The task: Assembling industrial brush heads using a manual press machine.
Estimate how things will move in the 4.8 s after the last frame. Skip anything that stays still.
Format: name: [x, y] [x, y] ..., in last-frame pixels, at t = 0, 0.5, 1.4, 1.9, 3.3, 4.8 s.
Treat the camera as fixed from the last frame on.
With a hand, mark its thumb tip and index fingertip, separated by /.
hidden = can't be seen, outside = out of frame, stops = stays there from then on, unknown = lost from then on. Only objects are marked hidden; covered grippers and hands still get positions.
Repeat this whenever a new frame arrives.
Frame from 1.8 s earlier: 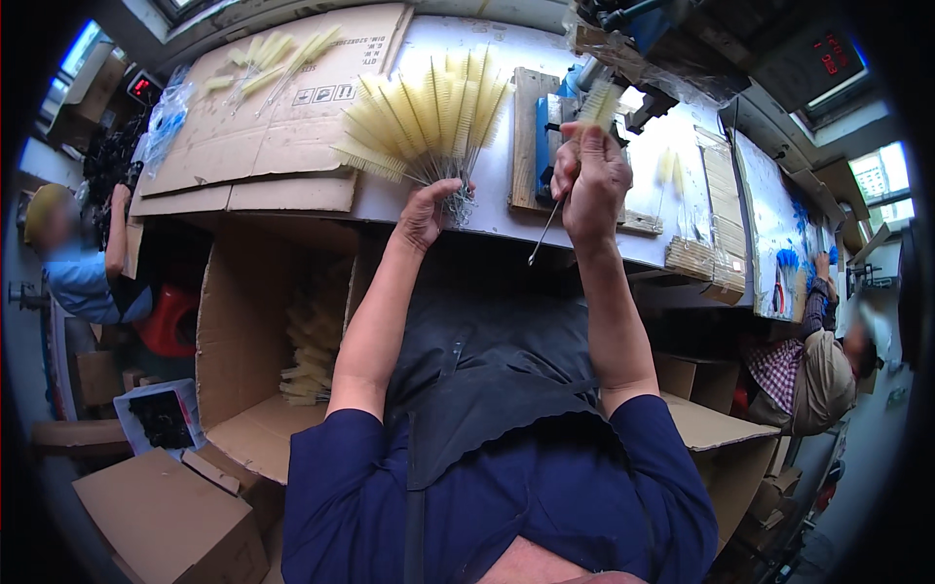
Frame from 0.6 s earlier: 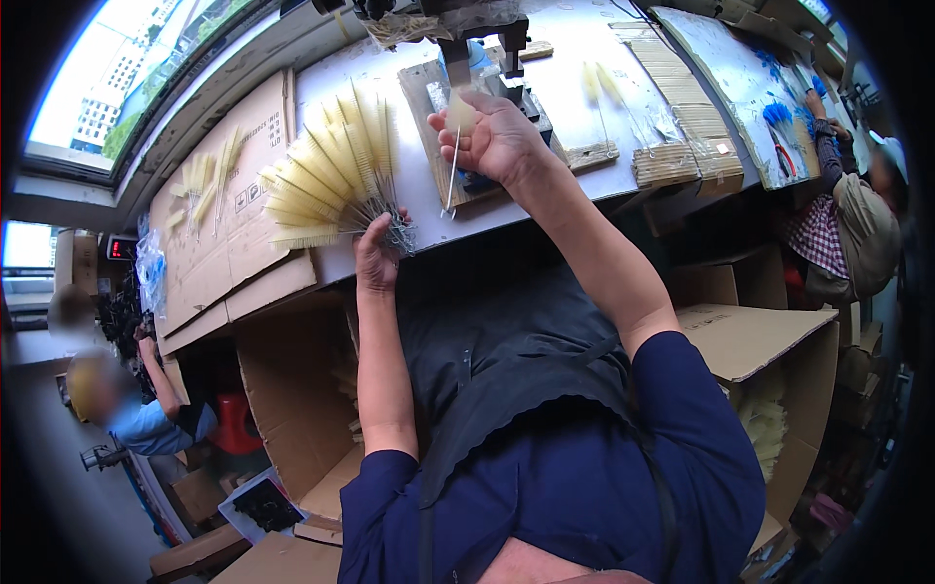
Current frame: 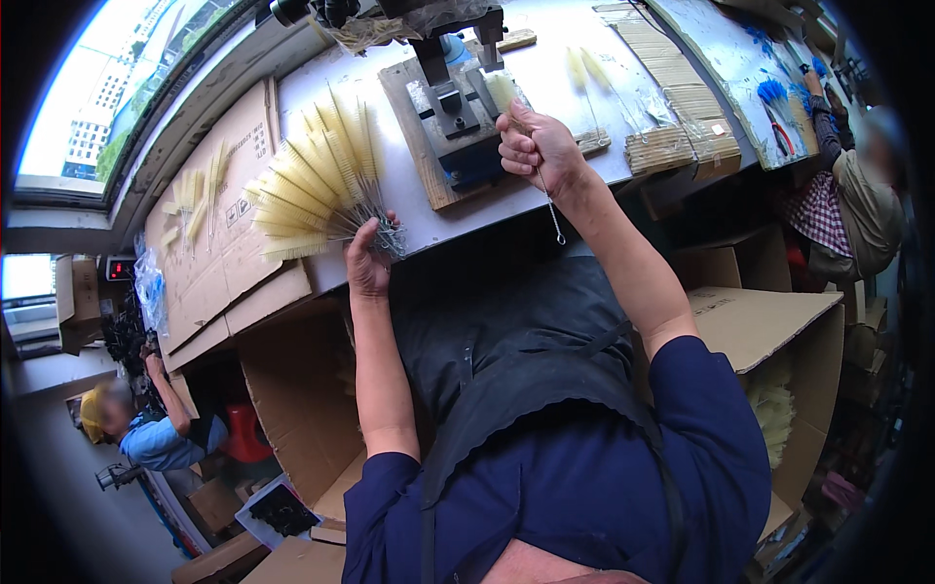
yellow wire-handled brush: hidden hidden [374, 168] [378, 156] [461, 99] [537, 133]
left hand: [372, 223]/[382, 214] [368, 225]/[378, 214] [368, 229]/[379, 219] [382, 224]/[388, 208] [384, 209]/[396, 193] [382, 208]/[386, 192]
right hand: [518, 99]/[505, 126] [512, 88]/[507, 112] [548, 79]/[544, 78] [364, 149]/[381, 147] [474, 92]/[446, 122] [519, 100]/[519, 122]

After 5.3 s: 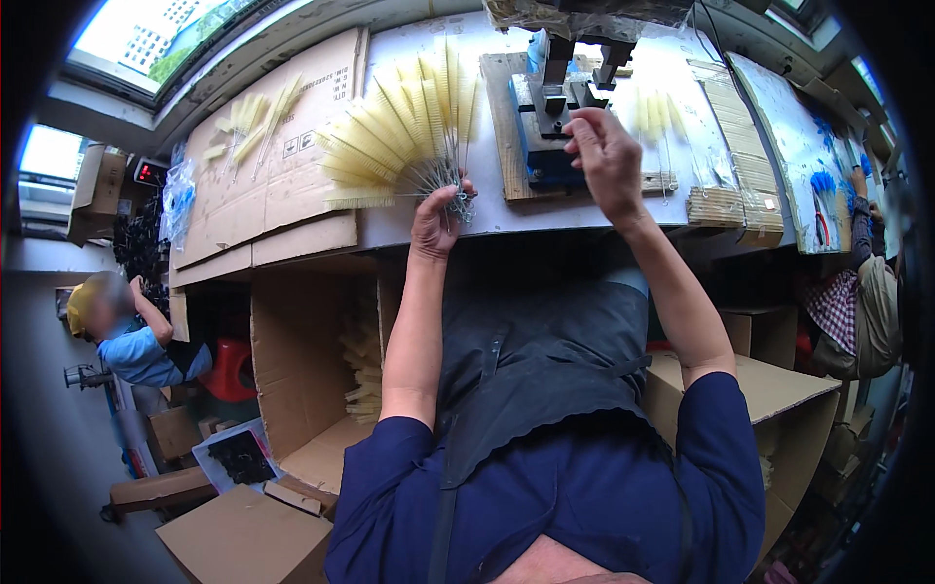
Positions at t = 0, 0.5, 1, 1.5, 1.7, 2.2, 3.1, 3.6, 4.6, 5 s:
fanned bunch of yellow wire brushes: [405, 134] [415, 134] [424, 133] [416, 136] [414, 132] [413, 132] [419, 135] [419, 133] [418, 137] [409, 136]
yellow wire-handled brush: [469, 117] [481, 112] [563, 161] [570, 149] [582, 76] [463, 162] [483, 156] [516, 225] [622, 161] [619, 153]
left hand: [452, 191]/[457, 174] [483, 196]/[483, 175] [469, 192]/[474, 175] [459, 192]/[468, 177] [460, 193]/[469, 176] [460, 192]/[469, 177] [464, 191]/[472, 179] [466, 183]/[475, 169] [458, 188]/[467, 179] [453, 187]/[457, 175]
right hand: [578, 124]/[573, 119] [466, 87]/[472, 90] [559, 133]/[557, 150] [577, 105]/[559, 123] [593, 93]/[547, 120] [515, 117]/[499, 141] [491, 146]/[485, 149] [507, 198]/[503, 213] [620, 126]/[612, 142] [612, 117]/[609, 135]

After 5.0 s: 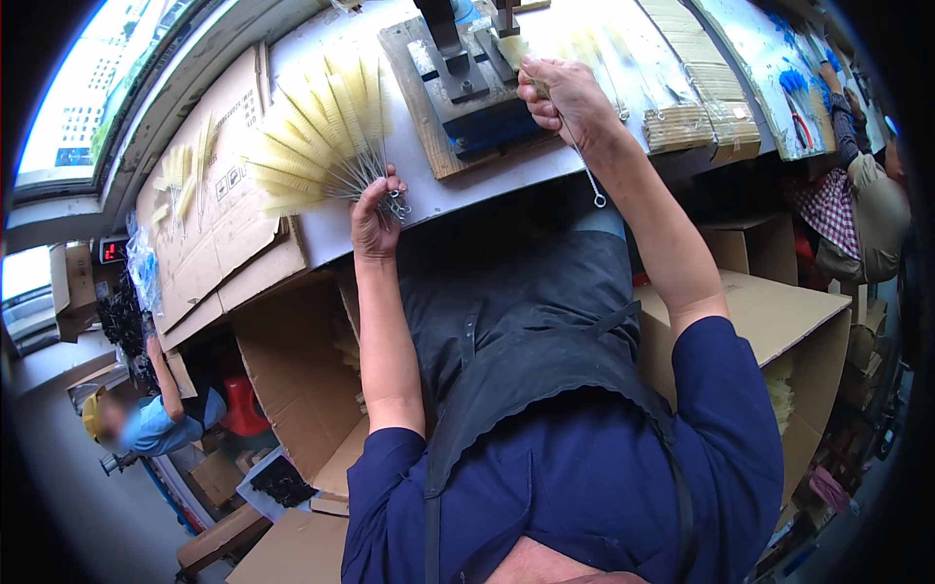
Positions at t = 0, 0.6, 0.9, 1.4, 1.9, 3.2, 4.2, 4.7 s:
yellow wire-handled brush: [544, 96] [598, 71] hidden hidden hidden hidden hidden hidden
yellow wire-handled brush: hidden hidden [388, 120] [399, 111] [486, 115] [540, 110] [581, 82] hidden
right hand: [525, 59]/[527, 80] [576, 38]/[574, 58] [554, 50]/[550, 45] [384, 111]/[386, 122] [482, 89]/[473, 111] [526, 70]/[519, 99] [562, 49]/[562, 76] [407, 105]/[420, 91]

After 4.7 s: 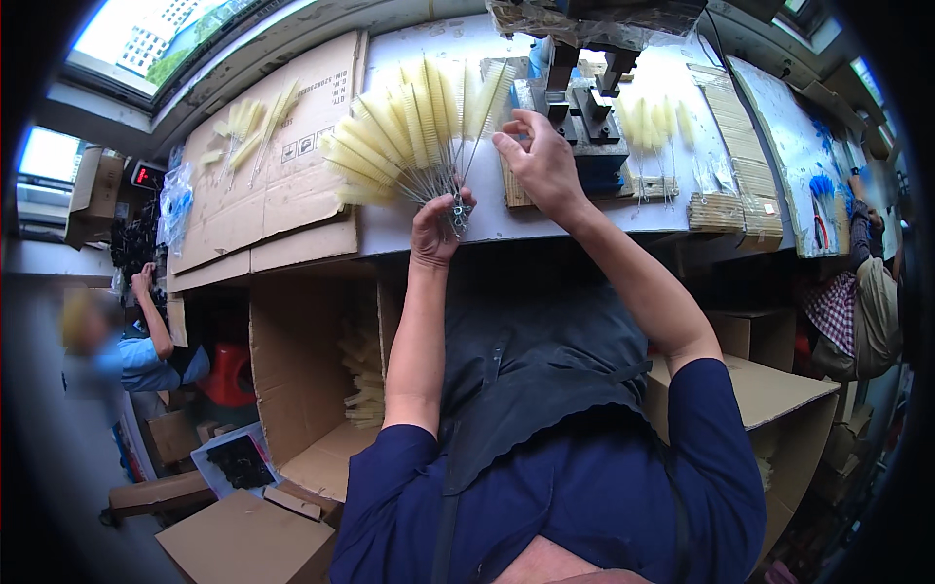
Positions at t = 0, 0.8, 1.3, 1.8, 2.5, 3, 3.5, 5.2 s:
yellow wire-handled brush: [482, 128] [578, 171] [558, 84] [543, 163] [613, 161] [646, 156] hidden hidden
yellow wire-handled brush: hidden hidden hidden hidden hidden hidden [476, 122] [571, 148]
right hand: [506, 131]/[517, 123] [579, 128]/[554, 153] [583, 100]/[541, 131] [541, 130]/[522, 156] [618, 124]/[604, 147] [648, 122]/[628, 143] [526, 145]/[533, 130] [565, 94]/[536, 123]

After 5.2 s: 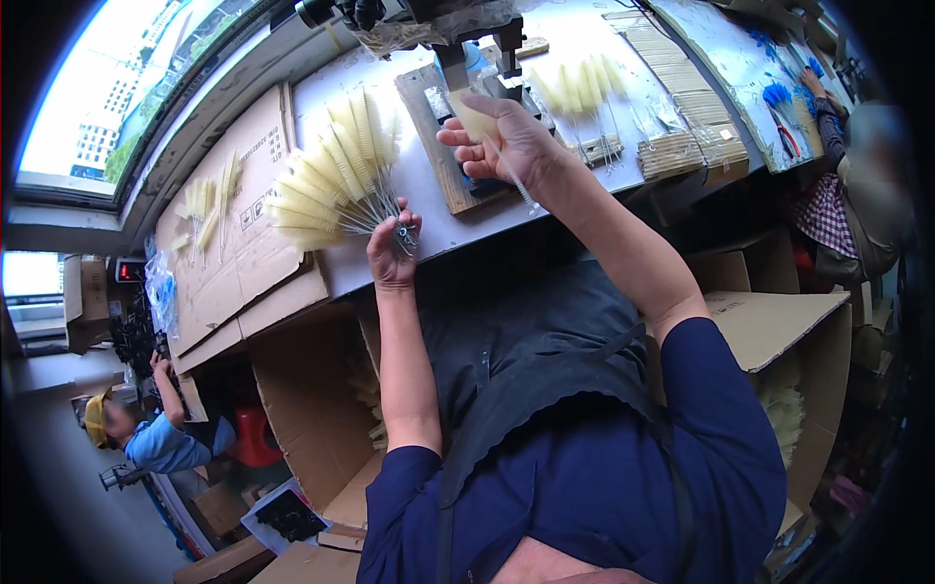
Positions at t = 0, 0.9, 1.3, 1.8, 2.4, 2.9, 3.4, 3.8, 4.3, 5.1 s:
yellow wire-handled brush: [491, 140] [545, 141] [554, 133] hidden hidden hidden hidden hidden hidden hidden
yellow wire-handled brush: hidden hidden [397, 145] [394, 142] [388, 134] [501, 158] [460, 82] [468, 149] [544, 137] [543, 130]
right hand: [467, 90]/[451, 127] [524, 104]/[528, 128] [538, 106]/[539, 128] [574, 77]/[574, 76] [378, 126]/[378, 129] [497, 135]/[492, 157] [495, 95]/[471, 131] [452, 117]/[447, 140] [530, 112]/[529, 133] [523, 101]/[523, 120]

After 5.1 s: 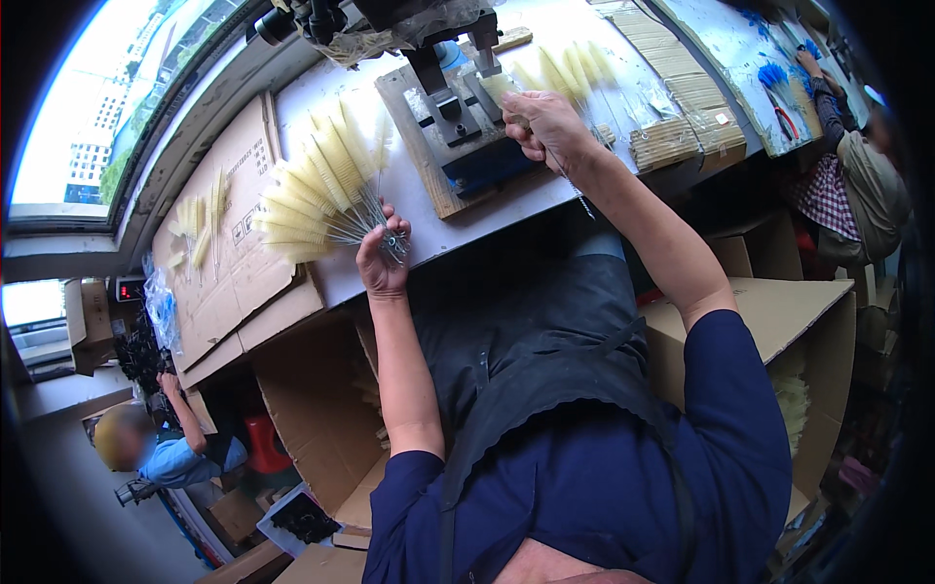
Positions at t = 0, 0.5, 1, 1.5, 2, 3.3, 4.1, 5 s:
yellow wire-handled brush: [529, 126] [526, 127] [585, 100] hidden hidden hidden hidden hidden
yellow wire-handled brush: hidden hidden hidden hidden [408, 135] [465, 144] [526, 136] hidden
right hand: [506, 96]/[508, 117] [509, 96]/[514, 115] [563, 74]/[570, 97] [398, 164]/[406, 144] [389, 138]/[390, 145] [438, 111]/[433, 138] [509, 105]/[512, 128] [554, 80]/[563, 62]

